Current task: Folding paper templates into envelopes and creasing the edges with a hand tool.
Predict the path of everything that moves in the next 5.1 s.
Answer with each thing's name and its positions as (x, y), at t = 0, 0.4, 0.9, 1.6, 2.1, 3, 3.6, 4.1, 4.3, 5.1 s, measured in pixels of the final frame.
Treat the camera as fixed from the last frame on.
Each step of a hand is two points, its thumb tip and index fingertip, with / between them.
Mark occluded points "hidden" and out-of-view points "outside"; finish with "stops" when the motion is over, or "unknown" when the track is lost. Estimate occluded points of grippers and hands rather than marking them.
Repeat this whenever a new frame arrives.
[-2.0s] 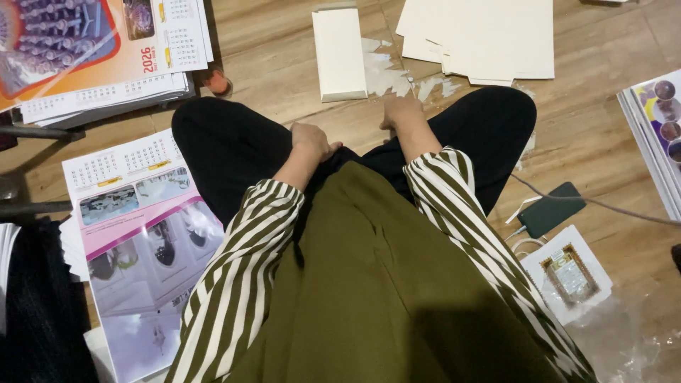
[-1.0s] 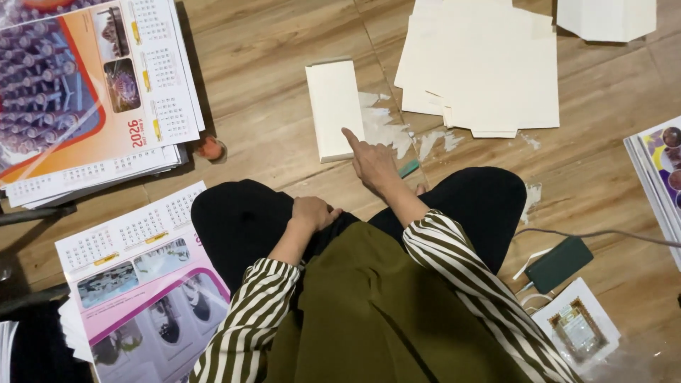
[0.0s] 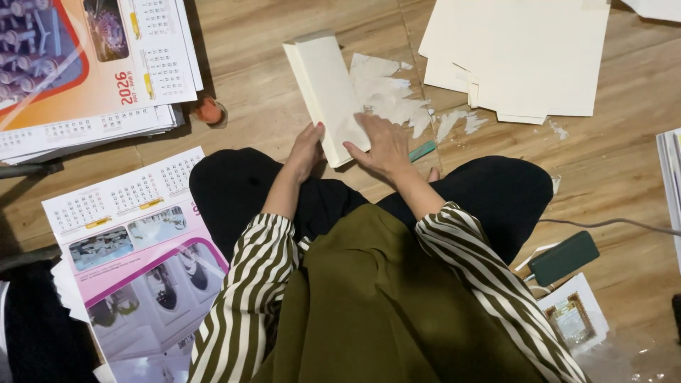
cream paper envelope template: (328, 99) (328, 109) (341, 94) (341, 91) (329, 97) (330, 101) (325, 100) (327, 98) stops
left hand: (319, 124)/(325, 119) (326, 134)/(330, 130) (310, 130)/(300, 118) (336, 139)/(308, 108) (312, 134)/(308, 106) (310, 110)/(306, 65) (278, 80)/(265, 38) (326, 146)/(331, 120) (321, 144)/(329, 115) (339, 159)/(319, 105)
right hand: (344, 144)/(355, 116) (353, 136)/(359, 113) (399, 121)/(402, 111) (380, 122)/(400, 84) (344, 149)/(342, 127) (367, 143)/(343, 113) (353, 157)/(343, 125) (358, 160)/(352, 143) (342, 160)/(352, 141) (356, 143)/(352, 135)

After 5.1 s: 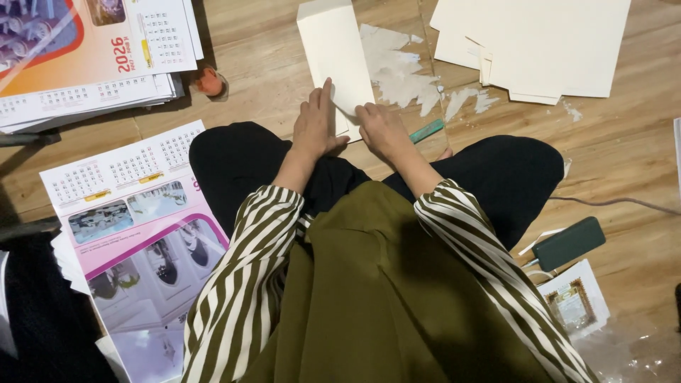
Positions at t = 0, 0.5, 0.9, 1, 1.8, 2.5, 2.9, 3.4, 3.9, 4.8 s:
cream paper envelope template: (336, 68) (339, 72) (358, 70) (352, 69) (358, 75) (362, 77) (360, 78) (360, 81) (348, 81) (346, 77)
left hand: (346, 139)/(327, 81) (345, 129)/(337, 75) (324, 126)/(340, 81) (320, 125)/(330, 89) (316, 127)/(306, 120) (330, 141)/(310, 128) (332, 137)/(327, 122) (324, 140)/(330, 102) (313, 140)/(332, 101) (318, 148)/(320, 83)
right hand: (365, 122)/(360, 114) (391, 111)/(391, 111) (403, 106)/(374, 73) (365, 115)/(351, 102) (357, 133)/(372, 111) (351, 144)/(351, 142) (352, 144)/(347, 140) (402, 115)/(403, 88) (400, 85)/(375, 88) (333, 134)/(337, 93)

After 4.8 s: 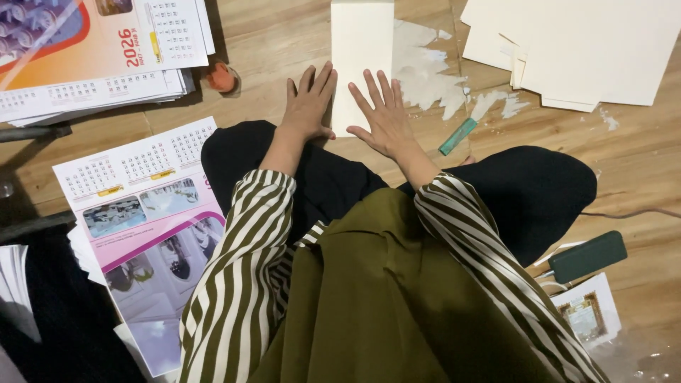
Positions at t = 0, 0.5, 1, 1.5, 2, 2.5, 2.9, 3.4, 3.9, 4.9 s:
cream paper envelope template: (362, 66) (363, 67) (357, 67) (382, 64) (384, 65) (384, 65) (385, 65) (383, 59) (384, 66) (392, 65)
left hand: (329, 141)/(333, 71) (331, 142)/(334, 72) (338, 140)/(330, 79) (351, 128)/(348, 89) (354, 127)/(362, 95) (355, 129)/(360, 92) (355, 130)/(357, 85) (342, 109)/(341, 37) (344, 110)/(343, 23) (348, 111)/(342, 26)
right hand: (346, 128)/(352, 84) (346, 144)/(349, 90) (386, 118)/(382, 92) (439, 98)/(461, 91) (405, 124)/(405, 122) (401, 129)/(404, 126) (402, 128)/(404, 127) (396, 117)/(402, 109) (375, 44)/(369, 12) (375, 46)/(368, 5)

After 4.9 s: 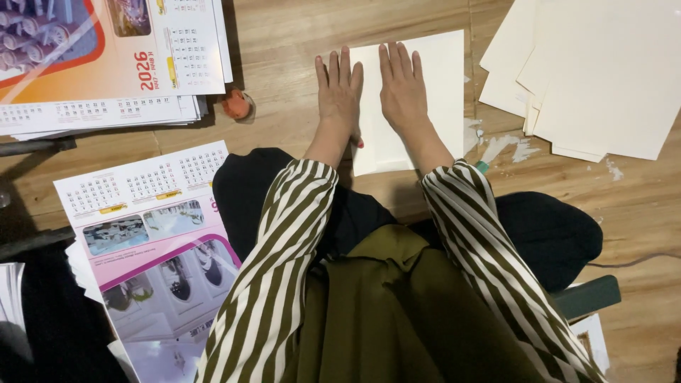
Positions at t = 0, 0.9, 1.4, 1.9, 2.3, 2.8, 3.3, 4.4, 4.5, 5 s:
thin curled paper strip: hidden hidden hidden hidden (498, 14) (539, 73) stops
thin curled paper strip: hidden hidden hidden hidden hidden hidden hidden hidden (453, 160) (565, 124)
left hand: (358, 143)/(356, 61) (359, 113)/(366, 61) (355, 113)/(365, 61) (357, 124)/(364, 62) (357, 126)/(364, 63) (350, 125)/(359, 59) (356, 141)/(359, 63) stops
right hand: (390, 85)/(385, 47) (409, 46)/(406, 43) (412, 40)/(410, 41) (403, 45)/(402, 41) (529, 17)/(526, 9) (445, 142)/(444, 144) (420, 163)/(424, 168) (438, 169)/(439, 164) (457, 160)/(463, 160) (550, 121)/(567, 91)

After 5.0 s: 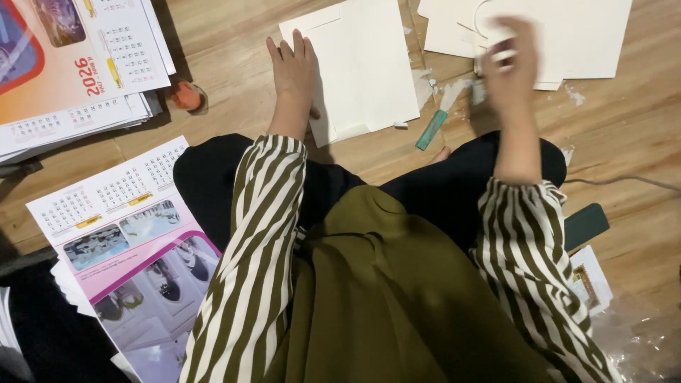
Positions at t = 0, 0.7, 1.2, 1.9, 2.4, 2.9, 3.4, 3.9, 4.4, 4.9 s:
cream paper envelope template: (352, 70) (351, 70) (349, 63) (347, 64) (329, 67) (328, 69) (333, 74) stops
thin curled paper strip: (503, 55) (617, 70) stops
left hand: (314, 115)/(304, 36) (311, 115)/(302, 35) (317, 125)/(301, 33) (320, 131)/(299, 35) (320, 129)/(302, 34) (327, 128)/(303, 45) (326, 131)/(302, 56) (326, 129)/(302, 61) (325, 130)/(303, 59) (326, 129)/(307, 53)
right hand: (491, 56)/(496, 19) (507, 43)/(550, 17) (343, 125)/(346, 80) (398, 62)/(415, 58) (380, 46)/(351, 41) (329, 63)/(336, 22) (321, 50)/(335, 4) (318, 55)/(338, 4) (322, 63)/(338, 12) (341, 108)/(352, 62)

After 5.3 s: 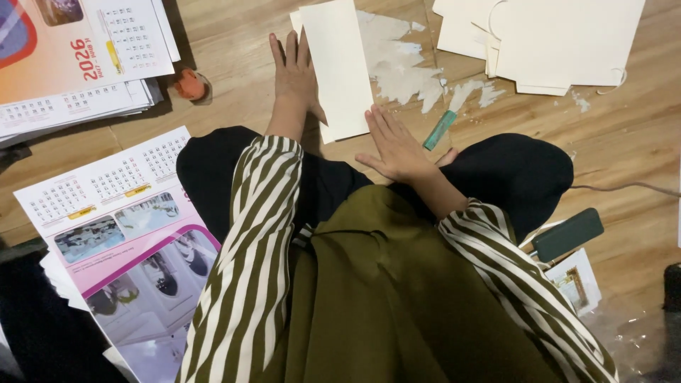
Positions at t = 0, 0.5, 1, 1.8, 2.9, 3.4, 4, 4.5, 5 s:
cream paper envelope template: (334, 70) (337, 73) (337, 67) (339, 71) (339, 67) (335, 60) (352, 52) stops
left hand: (324, 121)/(307, 48) (325, 120)/(307, 45) (323, 120)/(302, 45) (325, 123)/(309, 59) (327, 121)/(314, 47) (323, 124)/(320, 26) stops
right hand: (360, 156)/(371, 113) (370, 186)/(377, 135) (326, 66)/(332, 20) (313, 62)/(321, 14) (324, 92)/(334, 28) (380, 46)/(377, 39) (401, 40)/(407, 36) (403, 37)/(407, 40) (404, 38)/(408, 47)

